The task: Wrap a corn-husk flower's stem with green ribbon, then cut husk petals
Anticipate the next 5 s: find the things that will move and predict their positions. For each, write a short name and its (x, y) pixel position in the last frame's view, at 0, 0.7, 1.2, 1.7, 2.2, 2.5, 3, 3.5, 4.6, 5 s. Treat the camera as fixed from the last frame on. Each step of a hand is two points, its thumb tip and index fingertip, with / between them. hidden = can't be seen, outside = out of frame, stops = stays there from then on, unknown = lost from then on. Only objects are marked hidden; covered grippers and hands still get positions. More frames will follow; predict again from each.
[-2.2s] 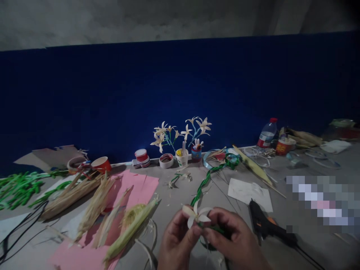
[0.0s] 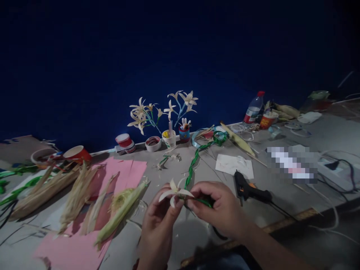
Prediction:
right hand: (188, 203)/(189, 208) (187, 204)/(189, 205) (186, 208)/(194, 205) (193, 201)/(195, 209) (188, 201)/(192, 203) (187, 211)/(196, 207) (193, 206)/(198, 209) (192, 209)/(200, 210) (190, 207)/(199, 209) (189, 210)/(199, 207)

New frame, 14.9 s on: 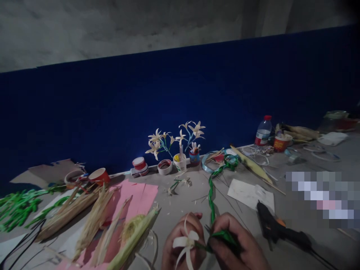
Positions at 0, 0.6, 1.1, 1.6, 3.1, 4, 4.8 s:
white corn-husk flower: (187, 242) (187, 235) (191, 252) (193, 251) (193, 218) (183, 209) (171, 205)
long green ribbon: hidden hidden (212, 202) (215, 204) (209, 200) (206, 205) (194, 225)
left hand: (201, 240)/(197, 247) (200, 234)/(200, 240) (209, 261)/(205, 255) (207, 261)/(208, 255) (205, 223)/(201, 221) (192, 209)/(189, 206) (182, 200)/(179, 200)

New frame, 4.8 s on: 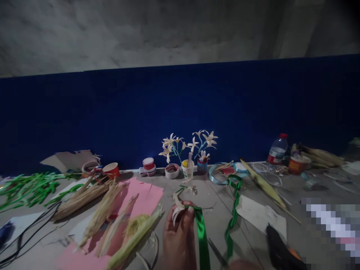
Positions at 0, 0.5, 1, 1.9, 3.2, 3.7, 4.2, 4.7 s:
white corn-husk flower: (180, 208) (191, 217) (196, 222) (206, 232) (201, 228) stops
long green ribbon: (201, 232) (211, 243) (218, 256) (246, 252) (241, 261) (245, 261) (238, 261) (241, 261)
left hand: (191, 205)/(187, 204) (204, 217)/(199, 214) (206, 224)/(201, 225) (216, 240)/(212, 242) (210, 240)/(204, 228) (210, 239)/(213, 240) (208, 242)/(203, 226) (208, 241)/(204, 229)

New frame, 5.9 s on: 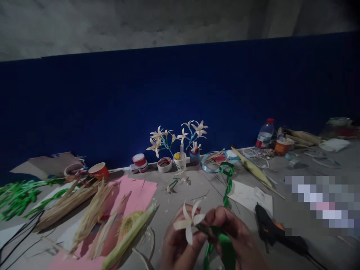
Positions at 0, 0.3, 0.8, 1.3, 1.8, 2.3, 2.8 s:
white corn-husk flower: (190, 223) (188, 218) (189, 220) (188, 210) (191, 221) (192, 215) (190, 226)
long green ribbon: (223, 242) (221, 241) (218, 243) (212, 245) (218, 244) (216, 245) (223, 244)
left hand: (201, 231)/(199, 225) (199, 225)/(196, 218) (200, 223)/(200, 224) (203, 221)/(197, 226) (202, 226)/(200, 220) (204, 227)/(198, 217) (203, 227)/(205, 237)

